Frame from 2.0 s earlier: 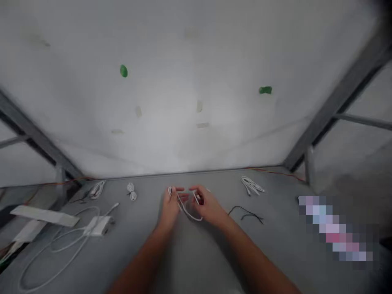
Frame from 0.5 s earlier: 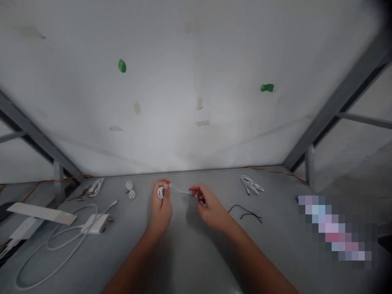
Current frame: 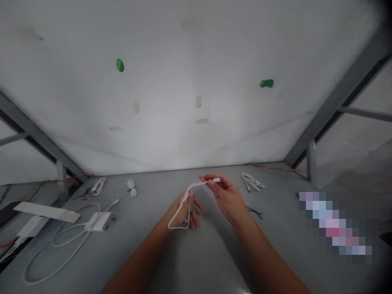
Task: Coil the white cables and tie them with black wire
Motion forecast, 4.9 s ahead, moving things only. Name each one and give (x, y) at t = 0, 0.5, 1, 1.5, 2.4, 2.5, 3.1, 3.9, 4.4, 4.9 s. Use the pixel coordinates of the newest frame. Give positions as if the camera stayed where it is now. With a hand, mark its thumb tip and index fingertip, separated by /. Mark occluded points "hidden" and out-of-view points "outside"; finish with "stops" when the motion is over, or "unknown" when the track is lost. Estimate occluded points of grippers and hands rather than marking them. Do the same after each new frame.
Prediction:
white cable: (184, 206) (175, 189) (191, 195) (194, 193) (189, 194) (190, 194) (191, 195) (203, 206) (194, 195) (188, 192)
black wire tie: (255, 212) (255, 212) (255, 212) (255, 212) hidden hidden (246, 216) (201, 213) (187, 188) (179, 187)
left hand: (194, 191)/(198, 203) (183, 184)/(179, 184) (194, 195)/(191, 185) (189, 188)/(190, 189) (185, 186)/(188, 195) (185, 185)/(188, 195) (187, 186)/(189, 196) (200, 193)/(198, 196) (189, 186)/(190, 197) (182, 184)/(183, 195)
right hand: (208, 181)/(207, 178) (187, 199)/(192, 205) (190, 196)/(189, 191) (197, 184)/(196, 190) (249, 216)/(245, 215) (248, 214)/(243, 213) (244, 211)/(240, 209) (198, 198)/(200, 196) (197, 189)/(196, 195) (193, 200)/(189, 201)

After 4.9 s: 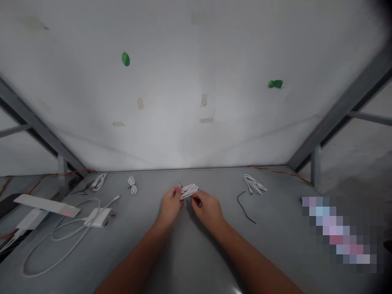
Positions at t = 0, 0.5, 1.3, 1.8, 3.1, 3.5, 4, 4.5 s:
black wire tie: (182, 186) hidden hidden hidden (197, 191) (192, 195) (197, 191) (192, 189)
left hand: (183, 183)/(184, 194) (185, 189)/(187, 197) (186, 200)/(193, 200) (188, 199)/(193, 199) (192, 197)/(199, 200) (190, 188)/(194, 194) (195, 198)/(201, 192) (178, 192)/(179, 182)
right hand: (194, 199)/(190, 200) (192, 203)/(186, 203) (198, 202)/(187, 200) (198, 199)/(190, 199) (198, 191)/(200, 193) (198, 195)/(196, 197) (200, 189)/(199, 191) (201, 191)/(199, 181)

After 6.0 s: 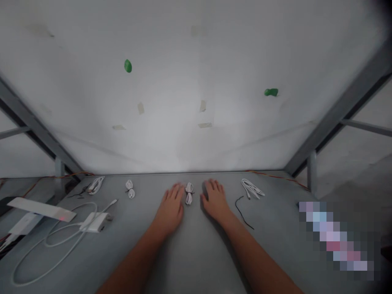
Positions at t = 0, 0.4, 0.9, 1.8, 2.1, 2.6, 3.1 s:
white cable: (189, 194) (174, 185) (142, 186) (133, 193) stops
white cable: (252, 189) (247, 183) (232, 181) (188, 199) (186, 199) (192, 199) (193, 205)
left hand: (180, 202)/(185, 186) (185, 201)/(186, 192) (159, 194)/(158, 191) (187, 199)/(185, 198) (180, 200)/(182, 197) (192, 199)/(189, 194) (193, 197)/(191, 198)
right hand: (204, 194)/(205, 182) (246, 190)/(249, 188) (236, 187)/(232, 179) (196, 208)/(196, 209) (195, 200)/(198, 199) (196, 194)/(197, 188) (192, 194)/(195, 197)

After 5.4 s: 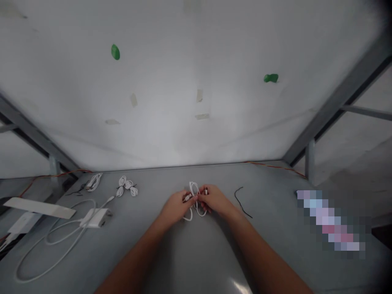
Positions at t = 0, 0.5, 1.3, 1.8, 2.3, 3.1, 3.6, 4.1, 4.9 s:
white cable: (194, 200) (190, 185) (190, 179) (188, 180) (188, 180) (192, 198) (191, 193) (195, 190) (190, 186)
black wire tie: (239, 203) (239, 203) (239, 203) (239, 203) (239, 203) (239, 203) (239, 203) (239, 203) (203, 195)
left hand: (198, 198)/(197, 199) (165, 179)/(164, 186) (147, 172)/(145, 166) (186, 192)/(187, 189) (187, 193)/(187, 190) (177, 190)/(180, 190) (189, 185)/(190, 185) (188, 188)/(192, 186) (187, 185)/(190, 182)
right hand: (195, 198)/(198, 196) (230, 175)/(232, 172) (243, 163)/(238, 162) (195, 194)/(199, 193) (196, 193)/(196, 191) (200, 199)/(204, 189) (198, 180)/(193, 188) (211, 182)/(214, 180) (217, 199)/(216, 200)

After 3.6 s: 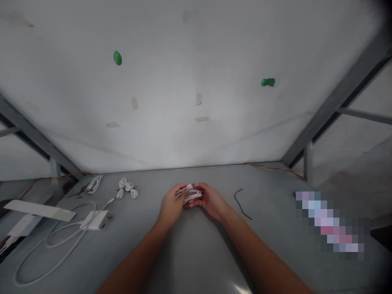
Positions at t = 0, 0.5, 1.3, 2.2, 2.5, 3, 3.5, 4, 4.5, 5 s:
black wire tie: (239, 204) (239, 204) (203, 196) (178, 189) (187, 191) (187, 192) (190, 192) (192, 192) (192, 196) (192, 191)
left hand: (189, 187)/(190, 187) (188, 190)/(192, 188) (186, 186)/(190, 184) (182, 189)/(186, 191) (183, 194)/(189, 193) (185, 194)/(192, 189) unknown
right hand: (197, 182)/(193, 190) (211, 184)/(213, 182) (216, 200)/(216, 202) (193, 198)/(189, 202) (197, 192)/(190, 196) (194, 192)/(189, 196) (191, 193)/(188, 196) (193, 195)/(196, 191) (193, 193)/(197, 187) (195, 189)/(197, 184)

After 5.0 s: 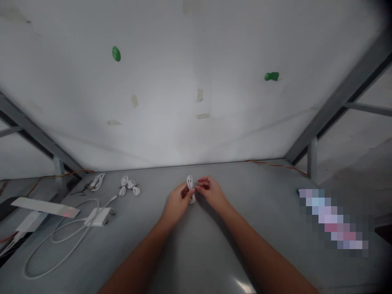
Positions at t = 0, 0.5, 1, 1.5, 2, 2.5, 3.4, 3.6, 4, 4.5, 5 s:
white cable: (190, 189) (184, 184) (184, 184) (184, 184) (166, 176) (171, 183) (184, 195) (185, 189) (189, 197) (173, 192) (192, 194)
black wire tie: (194, 189) (186, 182) (186, 182) (186, 182) (167, 175) (175, 180) (185, 194) (190, 189) (199, 188) (208, 188) (242, 198)
left hand: (194, 189)/(195, 190) (171, 188)/(171, 178) (171, 187)/(171, 178) (171, 187)/(173, 182) (165, 182)/(165, 183) (170, 184)/(172, 181) (183, 188)/(181, 190) (177, 184)/(184, 180) (200, 210)/(194, 183) (178, 179)/(180, 186) (189, 187)/(190, 192)
right hand: (197, 186)/(199, 182) (203, 186)/(201, 176) (202, 186)/(201, 176) (202, 186)/(201, 176) (202, 185)/(201, 177) (199, 178)/(197, 188) (191, 193)/(188, 198) (195, 190)/(190, 194) (190, 193)/(189, 196) (221, 190)/(217, 192) (196, 182)/(193, 181)

